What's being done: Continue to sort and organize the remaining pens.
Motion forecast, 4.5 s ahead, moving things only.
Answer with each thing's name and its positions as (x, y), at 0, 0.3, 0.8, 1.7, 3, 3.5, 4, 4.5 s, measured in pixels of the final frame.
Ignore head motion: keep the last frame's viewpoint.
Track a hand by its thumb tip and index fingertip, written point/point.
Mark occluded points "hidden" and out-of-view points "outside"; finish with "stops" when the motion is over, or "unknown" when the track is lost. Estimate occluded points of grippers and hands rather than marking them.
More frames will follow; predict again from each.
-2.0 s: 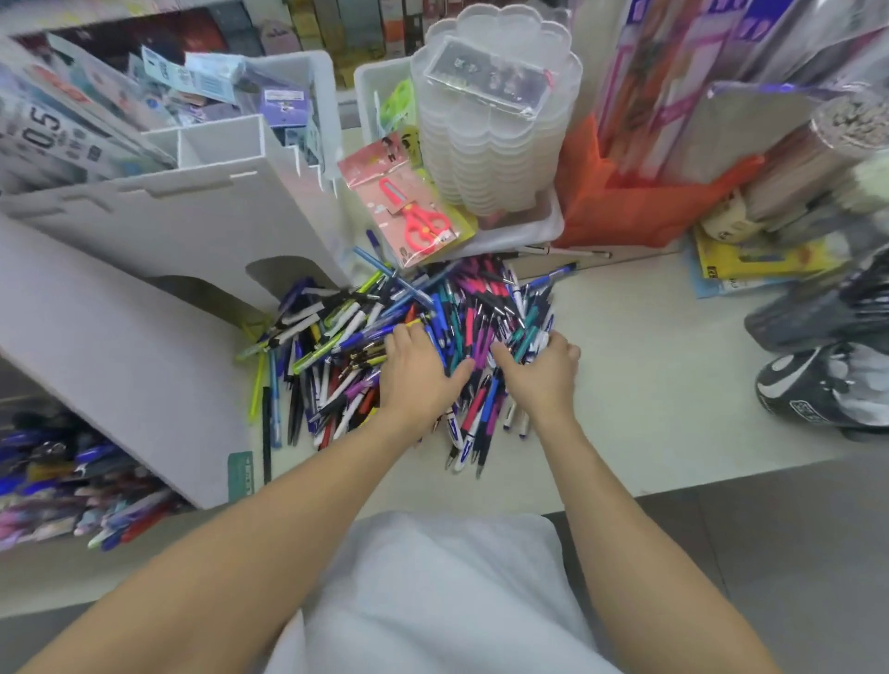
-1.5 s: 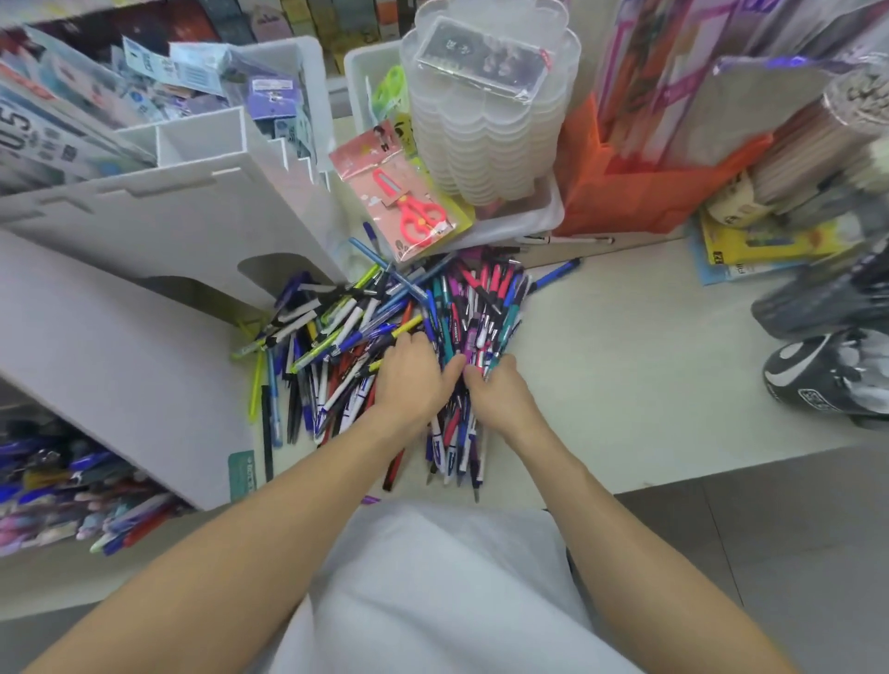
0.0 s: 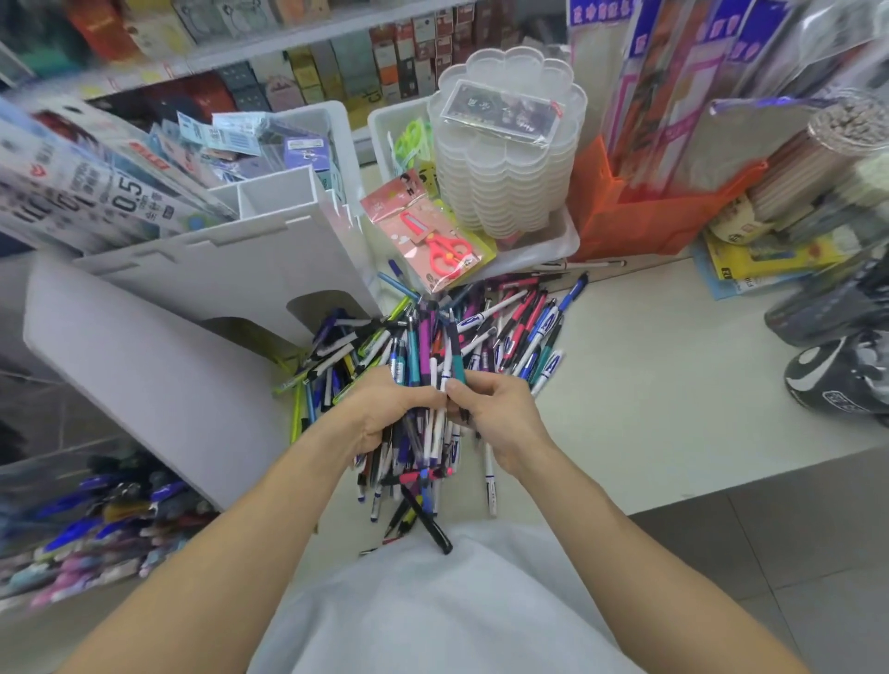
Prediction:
bunch of teal, purple, white and blue pens: (424, 396) (427, 402) (410, 379) (459, 476) (417, 514) (276, 585) (186, 592) (147, 593)
purple pens with black grips: hidden hidden hidden hidden (421, 481) (307, 563) (237, 570) (210, 545)
left hand: (453, 405)/(442, 389) (454, 408)/(445, 393) (444, 368)/(438, 373) (494, 484)/(490, 471) (459, 532)/(461, 485) (303, 551)/(351, 551) (187, 578)/(279, 541) (133, 580)/(239, 550)
right hand: (449, 383)/(438, 379) (447, 380)/(427, 389) (425, 392)/(433, 389) (438, 388)/(429, 382) (429, 442)/(429, 417) (297, 512)/(305, 484) (234, 526)/(240, 496) (193, 475)/(191, 479)

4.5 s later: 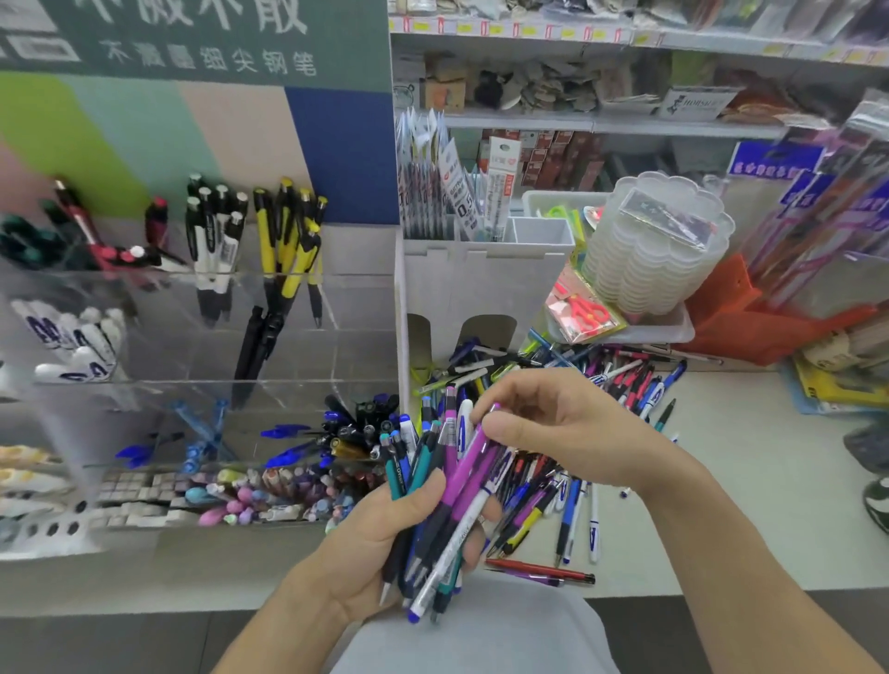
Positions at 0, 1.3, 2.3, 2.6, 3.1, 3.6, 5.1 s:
bunch of teal, purple, white and blue pens: (433, 507) (379, 526) (202, 502) (252, 479) (317, 502) (329, 526) (292, 524)
purple pens with black grips: (463, 486) (432, 442) (397, 234) (365, 259) stops
white pens with blue markings: hidden hidden (216, 499) (267, 476) (349, 498) (357, 501) (346, 508)
left hand: (461, 483)/(490, 496) (434, 530)/(422, 507) (234, 479)/(273, 461) (278, 441)/(313, 439) (344, 491)/(377, 456) (362, 504)/(386, 473) (341, 490)/(344, 485)
right hand: (484, 420)/(475, 424) (443, 394)/(446, 398) (392, 217)/(402, 204) (394, 204)/(418, 182) (347, 445)/(343, 409) (359, 435)/(360, 420) (340, 523)/(337, 546)

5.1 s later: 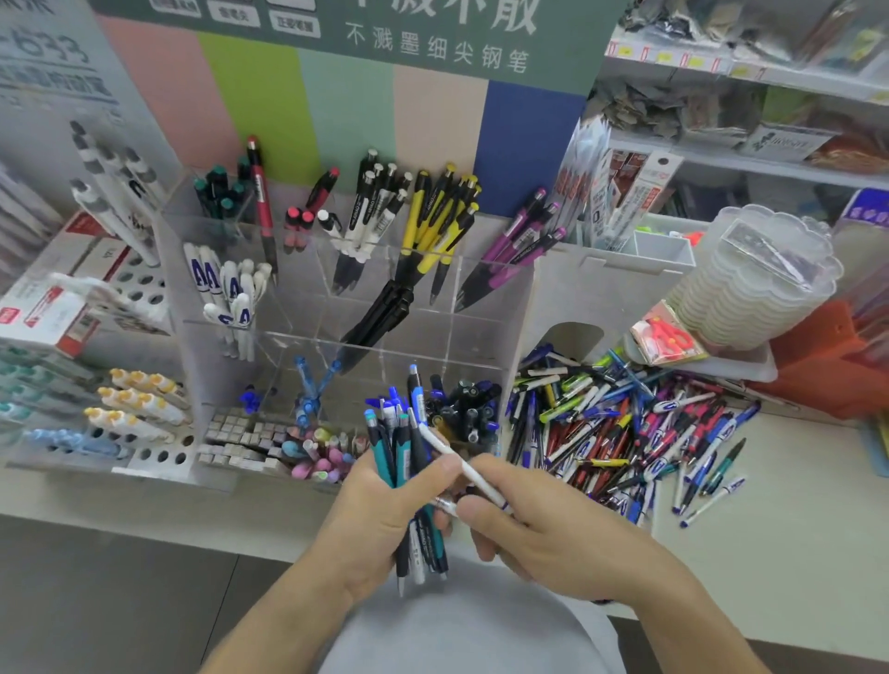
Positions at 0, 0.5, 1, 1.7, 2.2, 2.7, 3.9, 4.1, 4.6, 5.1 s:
bunch of teal, purple, white and blue pens: (410, 486) (441, 508) (431, 504) (386, 479) (294, 446) (176, 434) (291, 467) (351, 472) (373, 479) (410, 510)
white pens with blue markings: (469, 479) (506, 399) (551, 364) (491, 503) (396, 459) (247, 243) (214, 303) stops
teal pens with black grips: hidden hidden hidden (370, 479) (275, 448) (168, 439) (307, 476) (362, 490) (470, 446) (408, 503)
left hand: (463, 462)/(454, 460) (466, 502)/(481, 467) (466, 475)/(487, 466) (455, 472)/(445, 447) (356, 417)/(347, 430) (215, 385)/(204, 394) (302, 413)/(353, 411) (359, 436)/(393, 423) (387, 442)/(413, 435) (405, 449)/(460, 459)
right hand: (459, 493)/(456, 514) (454, 445)/(457, 422) (529, 371)/(519, 380) (467, 476)/(453, 513) (423, 468)/(406, 468) (260, 238)/(261, 229) (277, 441)/(282, 391) (346, 567)/(370, 462) (496, 438)/(474, 431) (404, 474)/(403, 427)

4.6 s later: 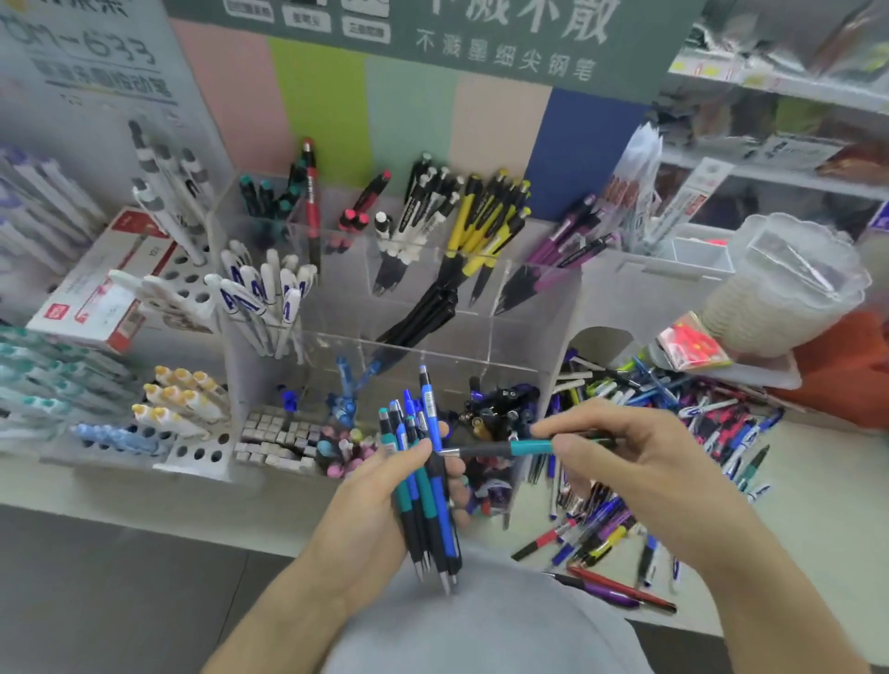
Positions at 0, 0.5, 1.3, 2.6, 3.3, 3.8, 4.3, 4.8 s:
bunch of teal, purple, white and blue pens: (421, 479) (461, 511) (453, 496) (295, 406) (268, 385) (318, 399) (383, 466) (441, 502)
teal pens with black grips: (521, 447) (455, 503) (517, 478) (292, 130) (241, 190) (253, 206) stops
pair of blue pens with black grips: hidden hidden hidden hidden hidden hidden (377, 477) (439, 501)
left hand: (438, 442)/(456, 436) (454, 450)/(508, 461) (469, 467)/(489, 455) (317, 376)/(325, 359) (293, 358)/(301, 343) (335, 386)/(359, 349) (413, 447)/(439, 437) (433, 426)/(492, 436)
right hand: (551, 439)/(532, 432) (457, 474)/(452, 427) (532, 438)/(531, 445) (290, 105)/(304, 96) (229, 168)/(223, 123) (258, 183)/(257, 154) (401, 376)/(399, 332) (444, 444)/(425, 408)

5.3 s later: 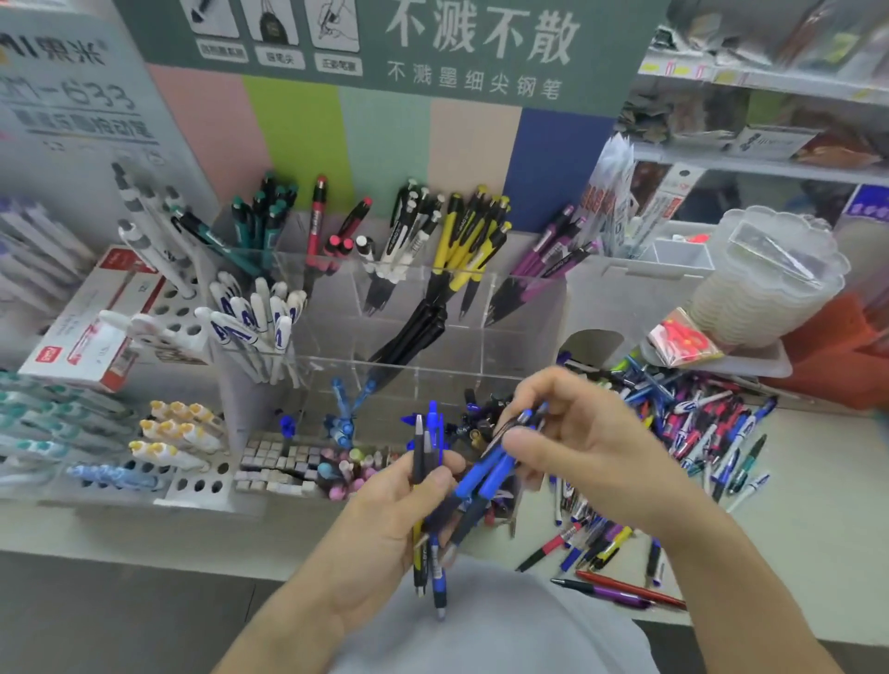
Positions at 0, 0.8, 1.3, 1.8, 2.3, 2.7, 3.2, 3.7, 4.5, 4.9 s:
bunch of teal, purple, white and blue pens: (429, 507) (437, 492) (401, 471) hidden hidden hidden hidden hidden hidden hidden
pair of blue pens with black grips: (483, 479) (508, 363) stops
clear pen with blue ends: (435, 486) (447, 477) (505, 404) (430, 420) (481, 403) (242, 384) (289, 428) hidden hidden hidden
blue pen with black grip: hidden (433, 533) (412, 491) (431, 438) (468, 435) (545, 297) (520, 333) (499, 352) hidden hidden
yellow pen with black grip: (418, 507) (429, 478) (387, 458) (370, 459) (426, 437) (209, 415) (236, 417) (314, 386) (473, 227) (494, 230)
left hand: (453, 472)/(469, 466) (453, 442)/(480, 442) (400, 422)/(432, 442) (406, 416)/(418, 452) (465, 456)/(467, 425) (272, 390)/(259, 391) (276, 407)/(257, 380) (321, 377)/(311, 360) (405, 249)/(396, 184) (472, 279)/(470, 257)
right hand: (505, 434)/(511, 419) (482, 411)/(491, 375) (533, 396)/(547, 389) (476, 433)/(483, 432) (472, 410)/(474, 378) (587, 291)/(582, 271) (540, 307)/(554, 295) (515, 353)/(514, 337) (479, 216)/(504, 175) (479, 255)/(492, 205)

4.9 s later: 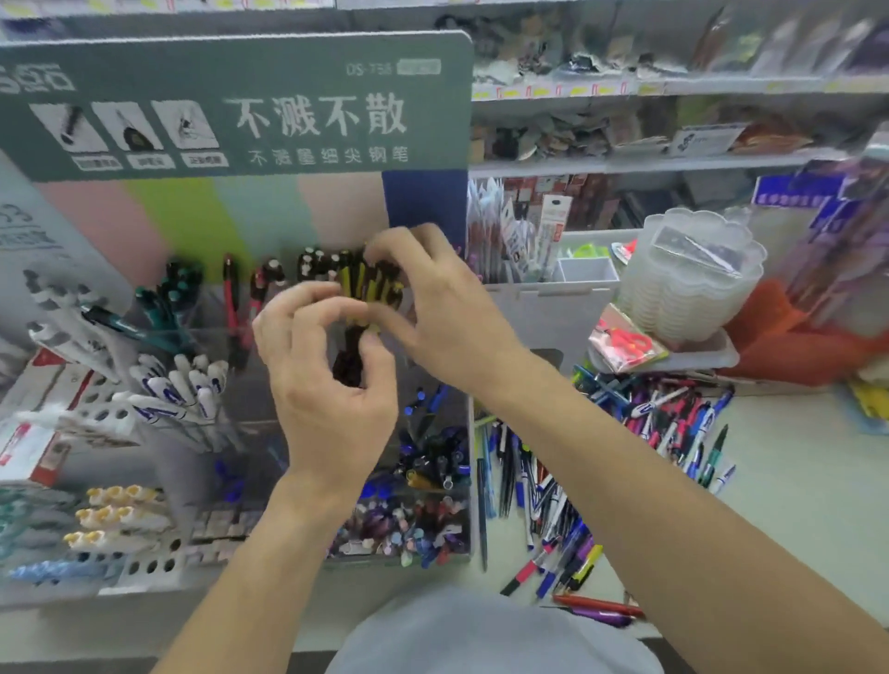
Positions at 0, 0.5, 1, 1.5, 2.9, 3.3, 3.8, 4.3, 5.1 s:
pile of assorted pens: (611, 459) (611, 459) (611, 459) (611, 459) (608, 441) (610, 430) stops
yellow pen with black grip: (375, 282) (374, 292) (393, 310) hidden hidden hidden hidden hidden hidden
bunch of red, white and purple pens: hidden hidden hidden (586, 556) (586, 513) (580, 503) (576, 505) (572, 501) (565, 504)
left hand: (360, 331)/(354, 311) (348, 300)/(340, 253) (551, 457)/(558, 448) (576, 594)/(531, 537) (562, 508)/(529, 506) (591, 489)/(565, 498) (592, 498)/(582, 496) (590, 506)/(585, 511) (608, 515)/(582, 518)
right hand: (373, 305)/(377, 258) (393, 295)/(377, 251) (604, 387)/(605, 383) (617, 629)/(649, 535) (621, 516)/(647, 510) (609, 483)/(616, 491) (598, 502)/(583, 509) (587, 500)/(579, 520) (595, 523)/(589, 551)

